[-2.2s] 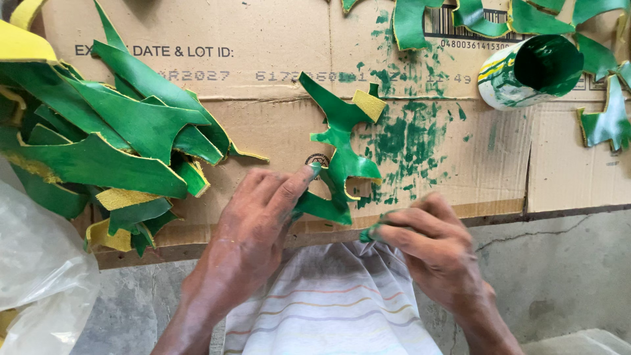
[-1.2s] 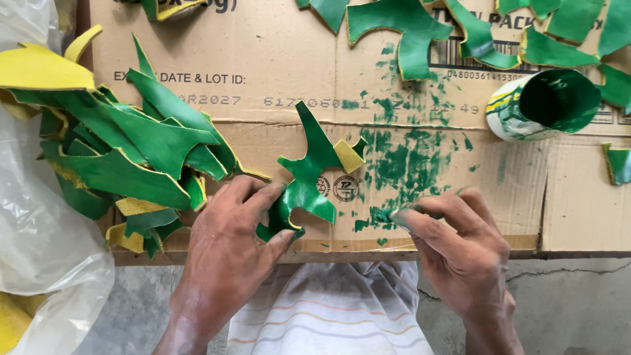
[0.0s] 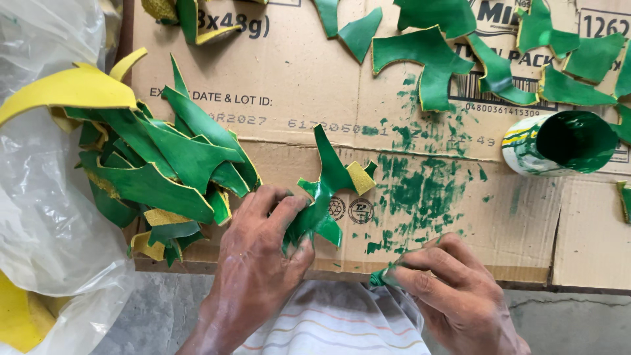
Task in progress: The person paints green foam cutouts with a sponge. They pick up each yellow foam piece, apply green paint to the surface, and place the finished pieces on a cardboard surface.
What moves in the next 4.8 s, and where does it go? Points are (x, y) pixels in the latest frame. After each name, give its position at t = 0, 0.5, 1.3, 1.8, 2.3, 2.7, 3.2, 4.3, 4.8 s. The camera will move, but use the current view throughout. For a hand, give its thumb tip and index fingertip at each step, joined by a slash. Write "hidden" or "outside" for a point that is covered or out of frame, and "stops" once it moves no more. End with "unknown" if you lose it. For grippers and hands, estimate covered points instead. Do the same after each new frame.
paint-soaked green sponge: (380, 278) (389, 266) (409, 241) (454, 100) outside outside outside outside outside
branched green cutout with yellow tab: (325, 192) (345, 198) (369, 174) outside outside outside outside outside outside
bunch of curled green and yellow cutouts: (192, 15) (192, 15) (192, 15) (192, 15) (192, 15) (192, 15) (192, 15) (192, 15) outside
left hand: (305, 243)/(305, 200) (318, 246)/(328, 209) (324, 216)/(359, 177) outside outside outside outside (297, 30)/outside (260, 31)/outside
right hand: (402, 282)/(396, 273) (420, 274)/(410, 260) (431, 250)/(433, 234) (468, 111)/(490, 71) outside outside outside (440, 1)/outside outside

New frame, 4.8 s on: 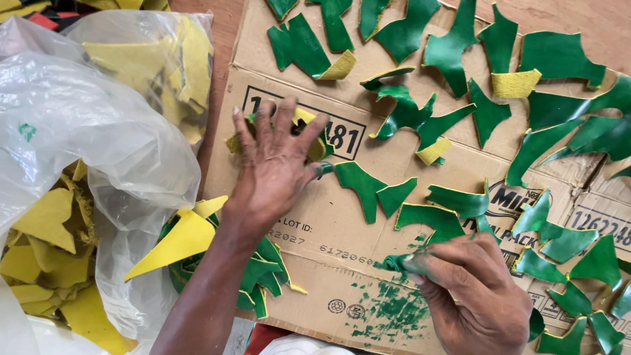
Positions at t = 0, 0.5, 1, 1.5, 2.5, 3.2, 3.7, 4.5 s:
paint-soaked green sponge: (393, 263) (382, 278) (413, 293) (439, 281) (477, 286) (304, 280) (391, 298) (520, 297)
bunch of curled green and yellow cutouts: (281, 136) (218, 215) (258, 193) stops
small bunch of green cutouts: (409, 199) (409, 199) (405, 203) (422, 195) (439, 212) (272, 257) (258, 225) (258, 225)
large bunch of green and yellow cutouts: (557, 245) (557, 245) (557, 245) (557, 245) (557, 245) (557, 245) (557, 245) (537, 233)
left hand: (323, 165)/(325, 116) (273, 228)/(279, 211) (339, 204)/(334, 184) (389, 186)/(389, 164) (409, 217)/(429, 198) (247, 274)/(251, 245) (368, 243)/(390, 217) (500, 206)/(519, 199)
right hand: (405, 270)/(416, 256) (390, 285)/(403, 270) (422, 304)/(441, 290) (445, 293)/(461, 276) (484, 295)/(505, 278) (321, 286)/(316, 274) (410, 311)/(415, 294) (528, 316)/(547, 303)

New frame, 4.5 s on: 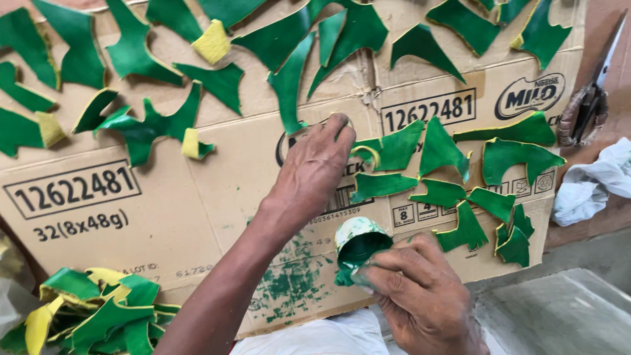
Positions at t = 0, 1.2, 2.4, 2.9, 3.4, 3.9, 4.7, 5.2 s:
paint-soaked green sponge: (345, 278) (431, 248) (501, 249) (491, 241) (464, 273) (466, 272) (468, 249) (460, 242)
large bunch of green and yellow cutouts: (394, 158) (405, 162) (499, 163) (498, 151) (481, 195) (461, 181) (459, 115) (463, 106)
left hand: (334, 158)/(344, 140) (370, 196)/(376, 171) (481, 164)/(494, 153) (475, 151)/(490, 137) (470, 199)/(479, 178) (446, 197)/(452, 165) (480, 139)/(479, 122) (479, 122)/(478, 98)
right hand: (369, 288)/(366, 274) (440, 259)/(455, 241) (503, 259)/(523, 242) (493, 253)/(514, 233) (466, 286)/(492, 264) (465, 279)/(491, 263) (474, 255)/(484, 243) (466, 250)/(474, 235)

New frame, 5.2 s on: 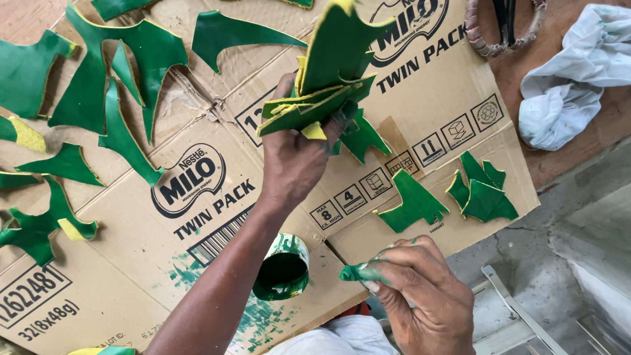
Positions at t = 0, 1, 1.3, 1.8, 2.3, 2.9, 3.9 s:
paint-soaked green sponge: (351, 273) outside outside outside outside outside outside
large bunch of green and yellow cutouts: (325, 94) (254, 284) (224, 323) outside outside (163, 349) (177, 330)
left hand: (350, 108)/(334, 79) (225, 344)/(187, 299) outside/(161, 348) outside outside outside outside
right hand: (364, 278)/(368, 260) outside outside outside outside outside outside

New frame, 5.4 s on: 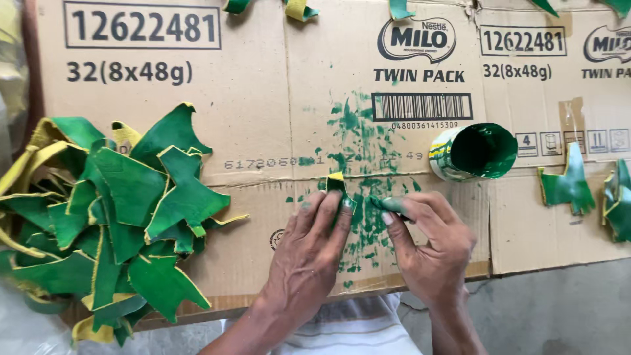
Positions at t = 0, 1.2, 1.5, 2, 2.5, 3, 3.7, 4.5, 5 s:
paint-soaked green sponge: (381, 203) (362, 189) (325, 188) (316, 213) (322, 213) (312, 271) (364, 245) (345, 269) (347, 265)
small green cutout with curled tip: (337, 189) (320, 202) (316, 209) (304, 226) (309, 234) (317, 232) (324, 241) (318, 237) (330, 231)
left hand: (328, 246)/(344, 206) (315, 247)/(314, 216) (314, 247)/(305, 216) (282, 239)/(292, 206) (295, 244)/(293, 224) (296, 245)/(298, 227) (284, 252)/(301, 226) (285, 244)/(295, 216) (327, 258)/(314, 199)
right hand: (385, 213)/(391, 198) (371, 188)/(369, 182) (334, 197)/(333, 186) (326, 221)/(320, 209) (331, 222)/(325, 210) (337, 285)/(319, 272) (371, 246)/(370, 241) (357, 278)/(357, 269) (359, 272)/(364, 261)

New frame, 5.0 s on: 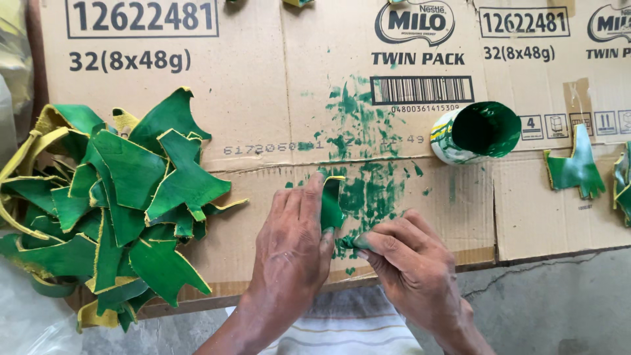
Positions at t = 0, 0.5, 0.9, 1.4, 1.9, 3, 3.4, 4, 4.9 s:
paint-soaked green sponge: (348, 242) (357, 218) (299, 157) (198, 99) (199, 109) (314, 202) (346, 242) (406, 247) hidden
small green cutout with curled tip: (330, 204) (327, 176) (213, 88) outside outside outside outside outside hidden
angular green cutout with yellow edges: (187, 180) (187, 180) (187, 180) (187, 180) (187, 180) (208, 180) (287, 187) (335, 175) (358, 191)
left hand: (328, 235)/(315, 174) (323, 208)/(309, 136) (207, 134)/(143, 25) outside (105, 12)/(104, 12) (175, 175)/(212, 156) (266, 173)/(282, 165) (285, 169)/(305, 148) (331, 166)/(350, 148)
right hand: (361, 250)/(366, 237) (367, 225)/(374, 210) (313, 165)/(320, 143) (216, 108)/(208, 81) (218, 119)/(209, 92) (325, 207)/(333, 187) (360, 244)/(376, 227) (418, 255)/(433, 239) (470, 126)/(459, 125)

